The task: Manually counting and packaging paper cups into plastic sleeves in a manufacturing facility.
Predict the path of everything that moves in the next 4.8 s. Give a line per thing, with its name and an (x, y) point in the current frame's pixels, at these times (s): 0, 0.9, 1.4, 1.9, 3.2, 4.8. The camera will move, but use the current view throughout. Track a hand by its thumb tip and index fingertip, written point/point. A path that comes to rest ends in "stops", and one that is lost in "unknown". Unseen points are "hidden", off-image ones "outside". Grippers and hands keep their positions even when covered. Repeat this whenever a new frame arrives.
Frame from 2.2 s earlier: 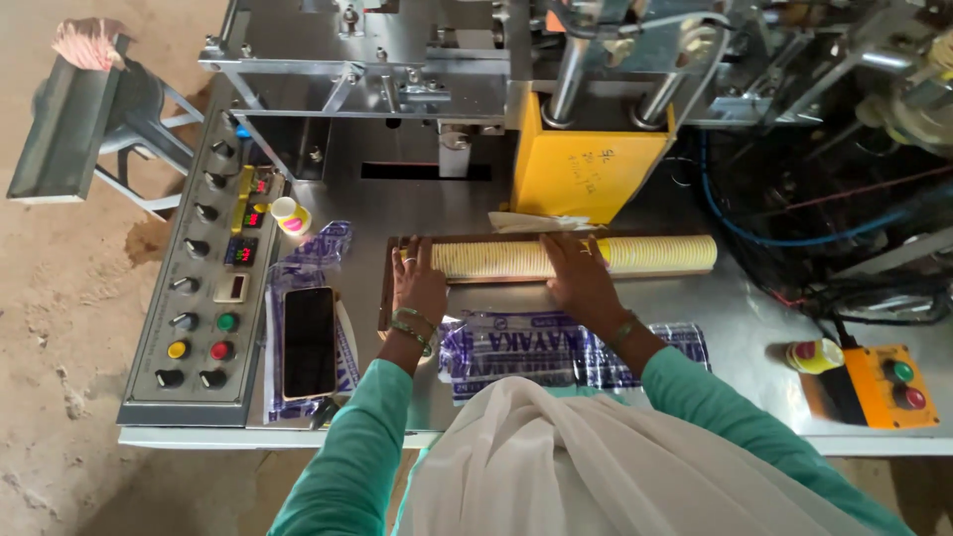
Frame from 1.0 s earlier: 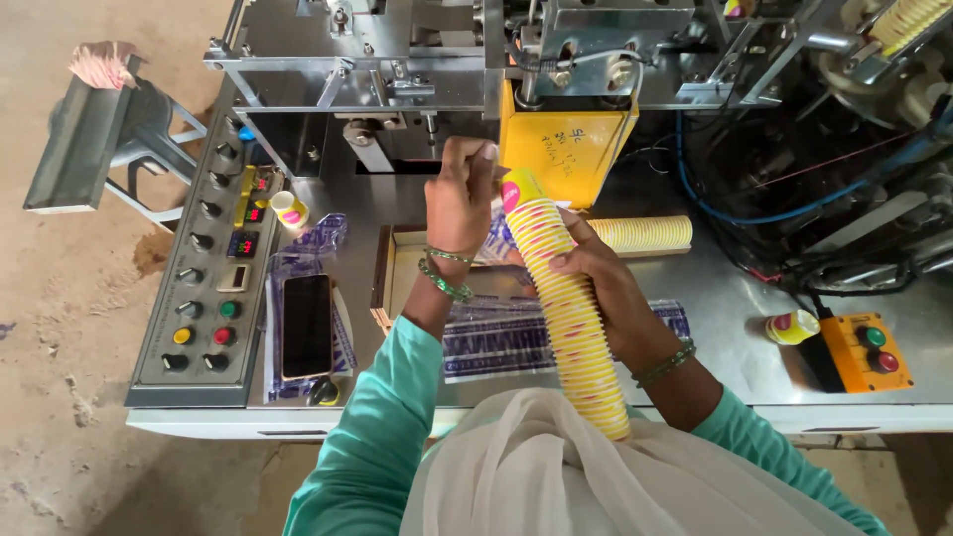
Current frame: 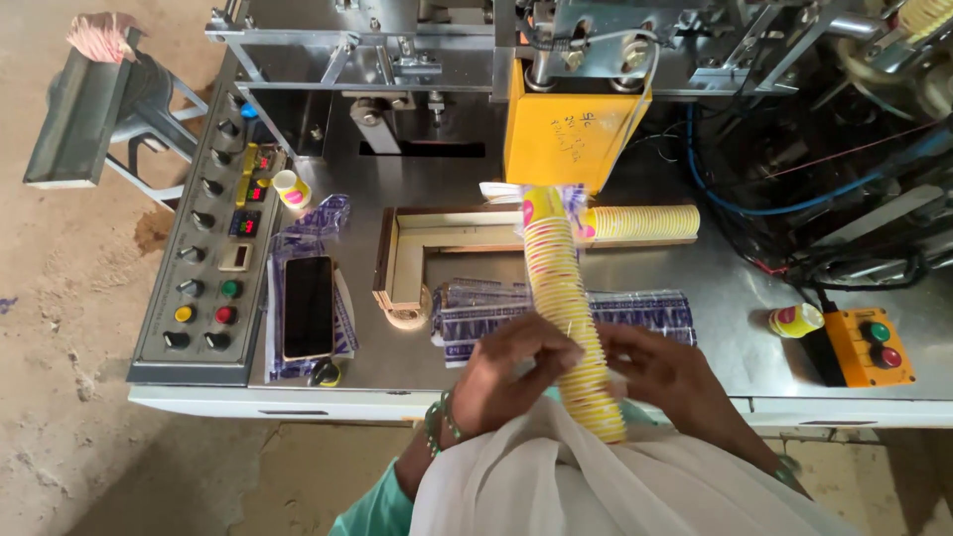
stack of yellow paper cups: (566, 313) (562, 200) (575, 332) (708, 359) (591, 355) hidden
clear plastic sleeve with purple print: (554, 268) (577, 231) (595, 318) (693, 341) (591, 330) hidden
left hand: (567, 351)/(567, 342) (702, 453)/(716, 440) (620, 310)/(601, 272) (601, 262)/(624, 247) (582, 303)/(599, 280) (281, 499)/(270, 494)
right hand: (611, 384)/(598, 329) (622, 291)/(637, 247) (646, 339)/(655, 360) (684, 246)/(676, 233) (632, 277)/(622, 263) unknown

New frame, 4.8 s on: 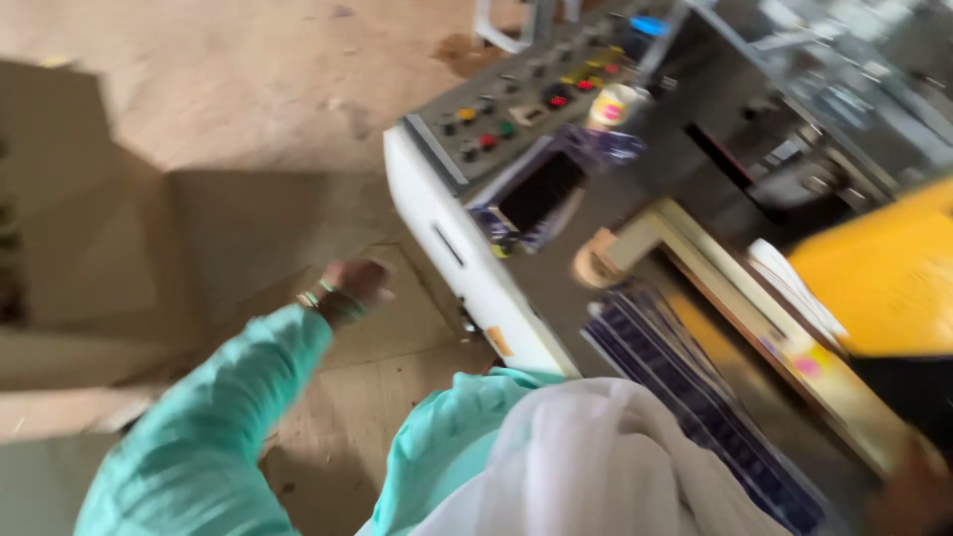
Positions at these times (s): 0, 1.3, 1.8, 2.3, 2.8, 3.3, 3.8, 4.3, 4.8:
clear plastic sleeve with purple print: hidden hidden hidden hidden (744, 378) (734, 383) (728, 392) (740, 324) (776, 379)
pile of purple printed plastic sleeves: (700, 409) (722, 422) (734, 416) (746, 417) (713, 422) (716, 422) (718, 422) (726, 413) (760, 365)
left hand: (409, 289)/(406, 278) (701, 393)/(687, 377) (691, 414)/(710, 395) (698, 309)/(728, 302) (685, 333)/(706, 301) (695, 325)/(695, 300) (673, 319)/(688, 286) (664, 241)/(674, 225) (755, 363)/(748, 348)

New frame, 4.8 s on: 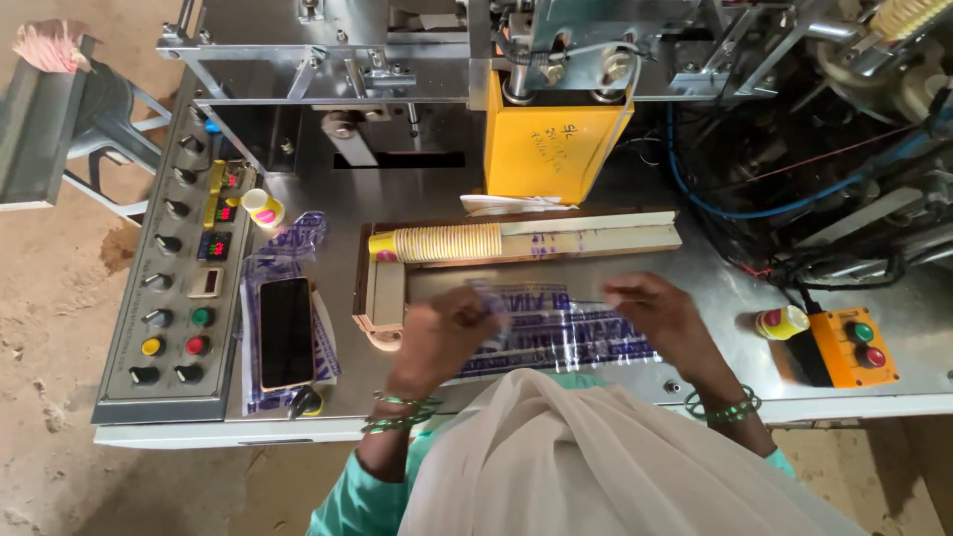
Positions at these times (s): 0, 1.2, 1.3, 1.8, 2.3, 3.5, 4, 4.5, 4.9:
stack of yellow paper cups: hidden hidden hidden hidden hidden outside outside outside (639, 212)
clear plastic sleeve with purple print: (529, 302) (585, 310) (583, 313) (575, 314) (584, 320) hidden hidden (490, 314) (490, 301)
left hand: (501, 320)/(489, 312) (581, 324)/(566, 313) (578, 323)/(563, 314) (567, 296)/(573, 287) (581, 297)/(586, 286) unknown
right hand: (618, 300)/(613, 287) (598, 305)/(608, 309) (598, 301)/(605, 302) (582, 310)/(592, 318) (598, 298)/(606, 308) outside outside outside (583, 229)/(615, 211)

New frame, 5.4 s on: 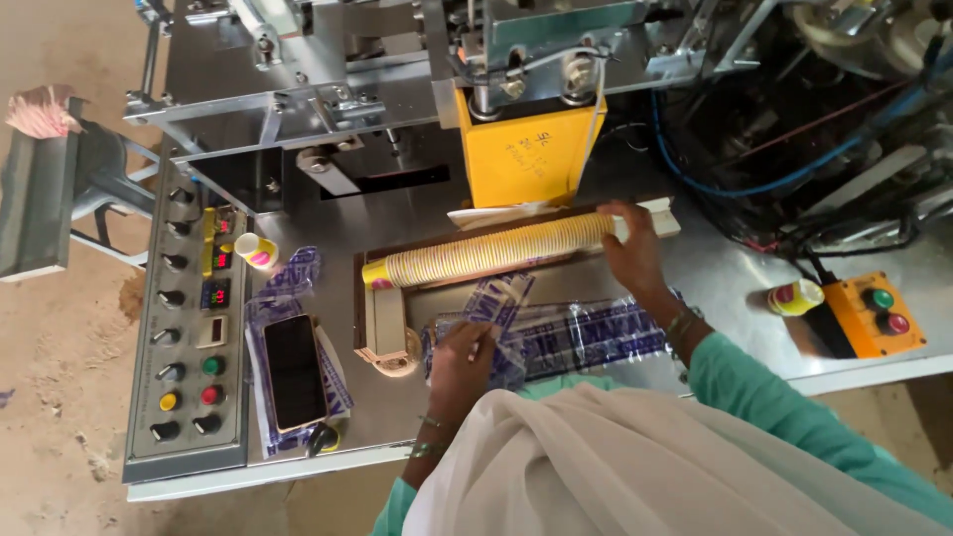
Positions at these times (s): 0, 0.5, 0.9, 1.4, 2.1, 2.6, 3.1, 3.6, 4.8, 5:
stack of yellow paper cups: (429, 264) (437, 256) (449, 256) (464, 282) (571, 345) (585, 375) (569, 382) (499, 324) (808, 471) (803, 288)
stack of yellow paper cups: (554, 238) (557, 230) (609, 212) (617, 229) stops
clear plastic sleeve with purple print: (494, 310) (499, 303) (502, 298) (448, 332) (525, 213) (548, 229) (544, 327) (496, 313) (801, 457) (800, 284)
left hand: (495, 334)/(491, 329) (537, 287)/(534, 289) (470, 286)/(458, 279) (426, 291)/(419, 291) (482, 186)/(481, 169) (504, 242)/(504, 226) (573, 430)/(566, 416) (668, 419)/(659, 406) (579, 324)/(606, 303) (557, 328)/(567, 314)
right hand: (608, 233)/(606, 210) (544, 255)/(548, 217) (578, 241)/(585, 202) (527, 319)/(509, 268) (531, 306)/(513, 241) (544, 325)/(535, 261) (656, 494)/(614, 412) (594, 380)/(586, 304) (637, 333)/(631, 293) (586, 364)/(579, 348)

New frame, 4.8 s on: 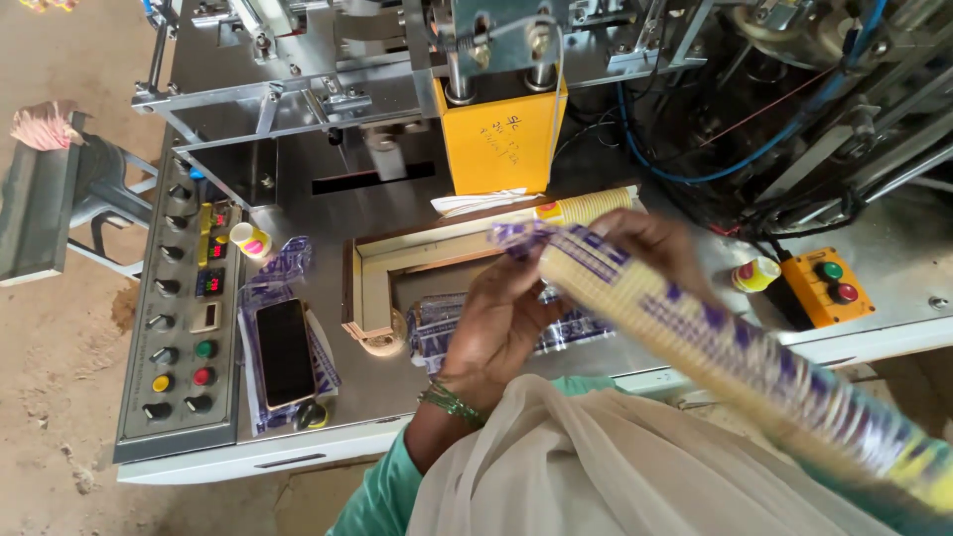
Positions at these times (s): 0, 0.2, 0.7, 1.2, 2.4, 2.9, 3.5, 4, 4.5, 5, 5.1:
stack of yellow paper cups: (737, 365) (731, 216) (532, 314) (531, 318) (556, 344) (559, 348) (566, 354) (560, 348) (571, 353) (561, 346) (561, 346)
clear plastic sleeve with purple print: (737, 365) (731, 216) (530, 292) (523, 293) (553, 333) (558, 336) (565, 341) (560, 337) (568, 346) (558, 337) (558, 337)
left hand: (544, 260)/(569, 245) (527, 269)/(537, 258) (551, 300)/(545, 282) (518, 299)/(518, 273) (549, 338)/(556, 339) (550, 347)/(551, 344) (563, 347)/(558, 344) (548, 346)/(545, 337) (571, 338)/(569, 335) (550, 331)/(540, 322) (545, 333)/(538, 316)
right hand: (598, 272)/(591, 237) (556, 311)/(550, 296) (586, 257)/(569, 263) (551, 293)/(553, 272) (583, 307)/(579, 286) (584, 315)/(576, 288) (585, 301)/(586, 297) (579, 313)/(569, 294) (675, 215)/(683, 199) (568, 303)/(559, 285) (564, 305)/(561, 293)

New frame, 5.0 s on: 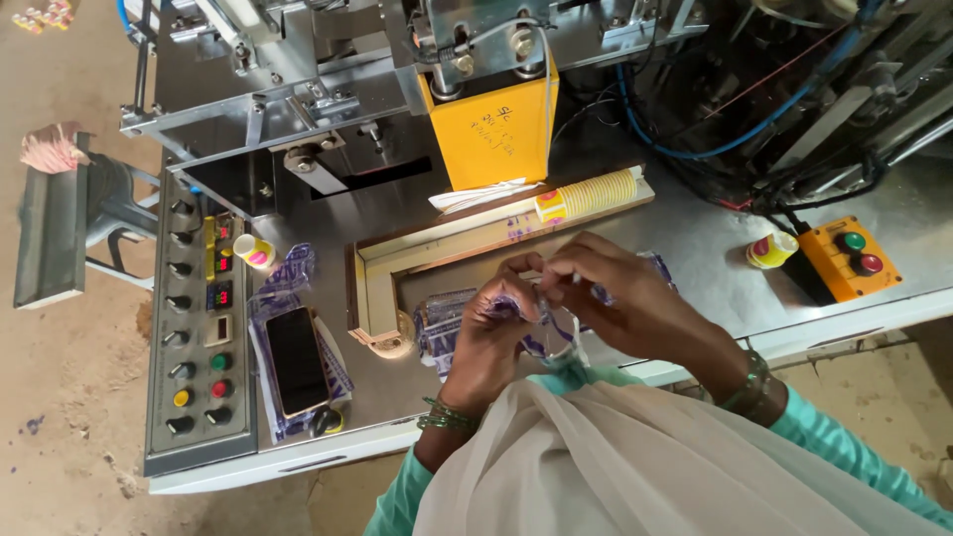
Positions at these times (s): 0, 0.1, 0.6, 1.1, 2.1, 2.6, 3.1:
stack of yellow paper cups: (554, 339) (554, 339) (588, 343) (569, 296) (411, 278) (223, 509) outside
clear plastic sleeve with purple print: (551, 331) (551, 330) (587, 336) (569, 288) (404, 271) (212, 516) outside
left hand: (544, 324)/(532, 316) (540, 327)/(530, 311) (592, 365)/(597, 314) (564, 300)/(574, 275) (443, 291)/(428, 287) (199, 511)/(178, 505) outside
right hand: (557, 296)/(547, 279) (555, 298)/(551, 286) (646, 193)/(644, 187) (587, 270)/(581, 258) (560, 255)/(559, 245) unknown

